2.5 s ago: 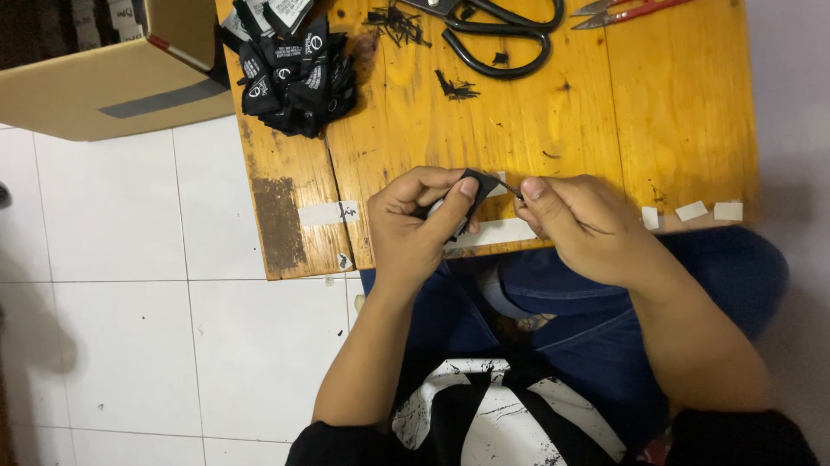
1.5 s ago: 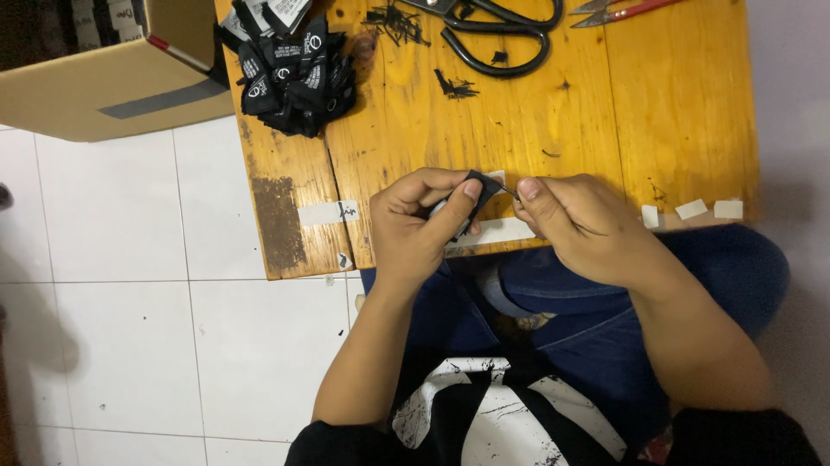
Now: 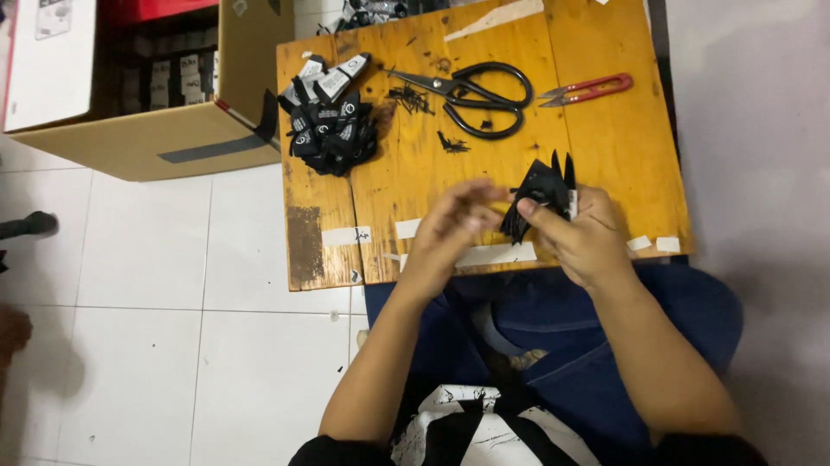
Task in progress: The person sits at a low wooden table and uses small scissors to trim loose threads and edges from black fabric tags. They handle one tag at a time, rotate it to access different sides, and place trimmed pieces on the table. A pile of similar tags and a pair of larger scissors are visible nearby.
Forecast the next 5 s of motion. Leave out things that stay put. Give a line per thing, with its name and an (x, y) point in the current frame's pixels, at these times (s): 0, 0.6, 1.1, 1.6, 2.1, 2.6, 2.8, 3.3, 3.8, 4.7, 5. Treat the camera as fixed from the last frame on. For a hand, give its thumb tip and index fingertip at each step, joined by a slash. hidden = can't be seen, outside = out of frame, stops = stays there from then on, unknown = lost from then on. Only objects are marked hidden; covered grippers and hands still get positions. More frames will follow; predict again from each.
black fabric tag with white print: (534, 201) (515, 213) (495, 214) (505, 217) (498, 235) (491, 222) (497, 223) stops
small black and white thread snips: (568, 190) (584, 189) (600, 183) (585, 197) (574, 212) (574, 209) (564, 211) stops
left hand: (481, 220)/(489, 175) (501, 228)/(506, 225) (471, 214)/(477, 216) (492, 230)/(486, 224) (519, 244)/(519, 218) (503, 228)/(499, 201) (499, 230)/(486, 198) (501, 230)/(492, 220) (508, 235)/(500, 244) (501, 227)/(501, 224) (504, 232)/(506, 222)
right hand: (522, 205)/(533, 213) (543, 196)/(543, 196) (570, 184)/(559, 195) (542, 202)/(541, 202) (530, 215)/(525, 213) (525, 228)/(528, 209) (508, 233)/(517, 207) (518, 220)/(518, 207) (524, 218)/(523, 200) (530, 215)/(519, 208) (521, 221)/(518, 209)

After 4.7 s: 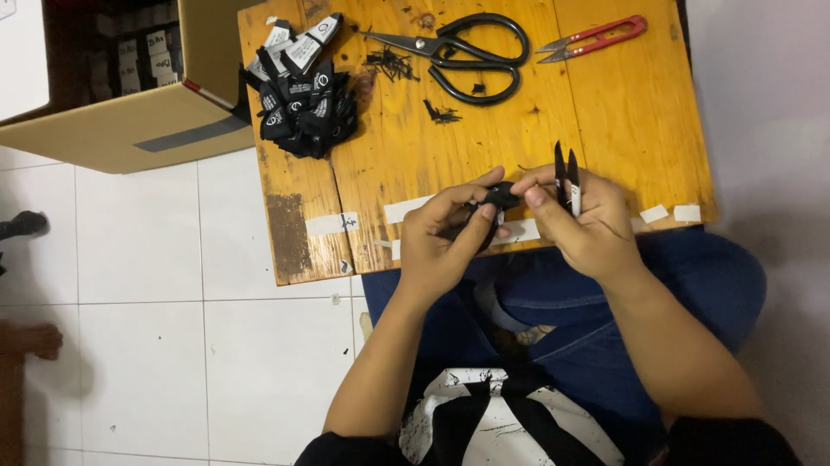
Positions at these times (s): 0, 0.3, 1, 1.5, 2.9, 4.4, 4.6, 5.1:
left hand: (494, 210)/(494, 206) (498, 214)/(500, 203) (499, 207)/(492, 199) (495, 212)/(484, 201) (497, 213)/(486, 214) (498, 214)/(488, 185) (507, 219)/(501, 203) (508, 215)/(494, 217)
right hand: (527, 193)/(515, 185) (517, 199)/(514, 187) (516, 192)/(515, 183) (514, 191)/(511, 183) (538, 180)/(529, 183) (516, 204)/(512, 196) (516, 195)/(509, 192) (517, 194)/(510, 191)

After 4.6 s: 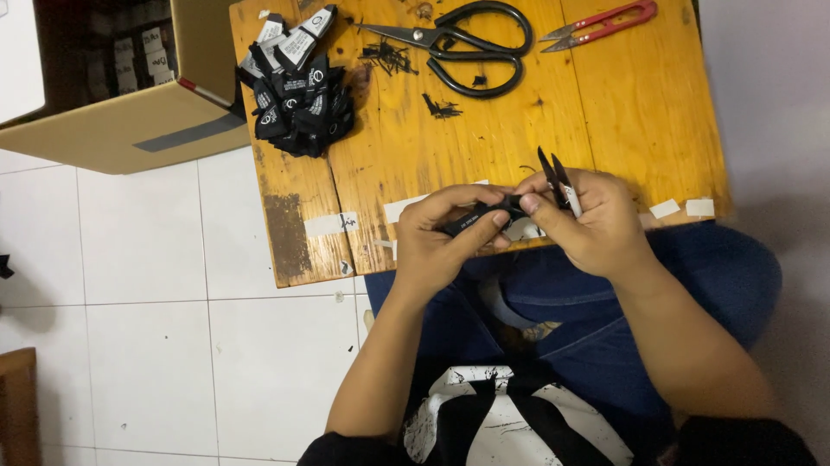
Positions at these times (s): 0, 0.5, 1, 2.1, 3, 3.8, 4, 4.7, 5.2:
left hand: (509, 219)/(502, 202) (510, 215)/(495, 216) (513, 222)/(493, 225) (498, 208)/(496, 194) (523, 218)/(512, 197) (511, 216)/(506, 208) (511, 221)/(504, 210) (522, 215)/(504, 189) (510, 219)/(497, 215)

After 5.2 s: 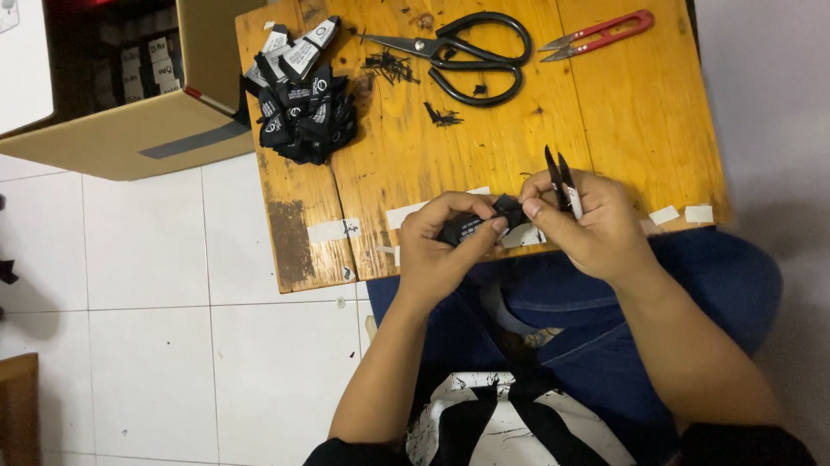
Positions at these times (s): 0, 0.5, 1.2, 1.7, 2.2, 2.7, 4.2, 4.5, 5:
small black and white thread snips: (567, 192) (569, 189) (571, 190) (569, 190) (564, 193) (584, 193) (564, 190) (584, 177) (540, 199)
left hand: (511, 225)/(498, 221) (501, 218)/(481, 198) (509, 216)/(497, 202) (503, 213)/(493, 204) (499, 210)/(491, 204) (493, 209)/(486, 204) (511, 224)/(507, 211) (511, 224)/(507, 210) (502, 208)/(495, 199)
right hand: (523, 203)/(518, 193) (532, 202)/(525, 194) (520, 216)/(520, 190) (529, 204)/(527, 195) (511, 218)/(519, 196) (516, 214)/(534, 164) (516, 193)/(515, 192) (543, 180)/(536, 184) (547, 177)/(553, 239)

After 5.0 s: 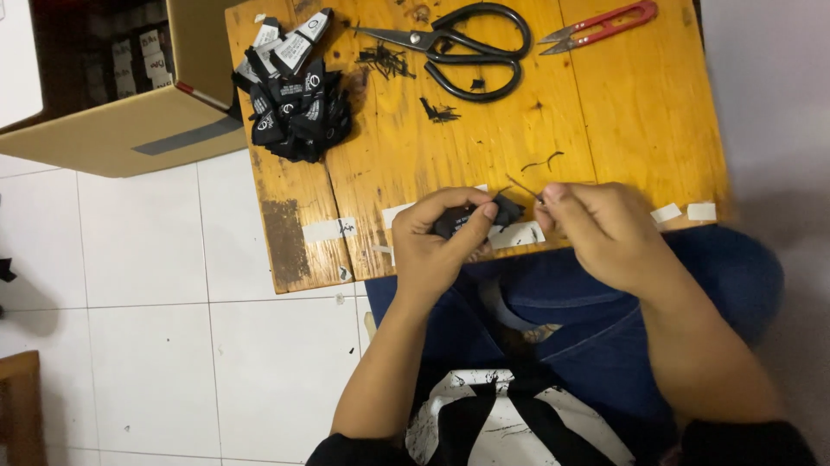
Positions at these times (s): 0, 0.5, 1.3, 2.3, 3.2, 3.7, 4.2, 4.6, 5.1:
small black and white thread snips: (539, 199) (535, 212) stops
right hand: (547, 176)/(553, 240) (535, 186)/(542, 246) (543, 182)/(546, 245) (534, 188)/(554, 252) (540, 183)/(551, 247) (536, 185)/(550, 249) stops

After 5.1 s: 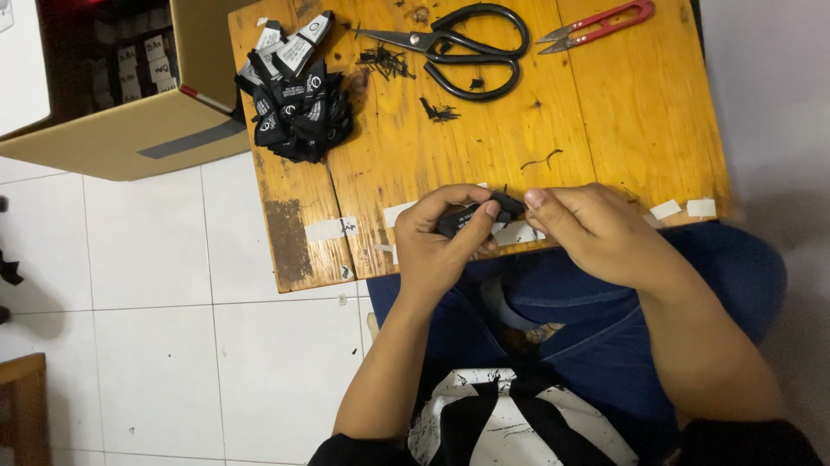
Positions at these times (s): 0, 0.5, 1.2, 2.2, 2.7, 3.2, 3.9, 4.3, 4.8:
black fabric tag with white print: (481, 214) (481, 213) (481, 214) (558, 139) (622, 45) (622, 69) (630, 65) (627, 57) (626, 66)
small black and white thread snips: (527, 207) (528, 207) (550, 182) (650, 109) (764, 13) (731, 27) (739, 37) (710, 42) (704, 41)
left hand: (500, 209)/(490, 198) (499, 209)/(491, 200) (496, 207)/(491, 199) (547, 128)/(543, 95) (652, 33)/(655, 1) (649, 60)/(643, 16) (656, 67)/(645, 22) (636, 69)/(637, 31) (645, 68)/(657, 45)
right hand: (528, 182)/(556, 247) (528, 183)/(556, 248) (560, 163)/(550, 224) (598, 108)/(596, 104) (691, 3)/outside (658, 39)/(665, 24) (664, 48)/(678, 11) (669, 34)/(660, 25) (674, 32)/(663, 31)

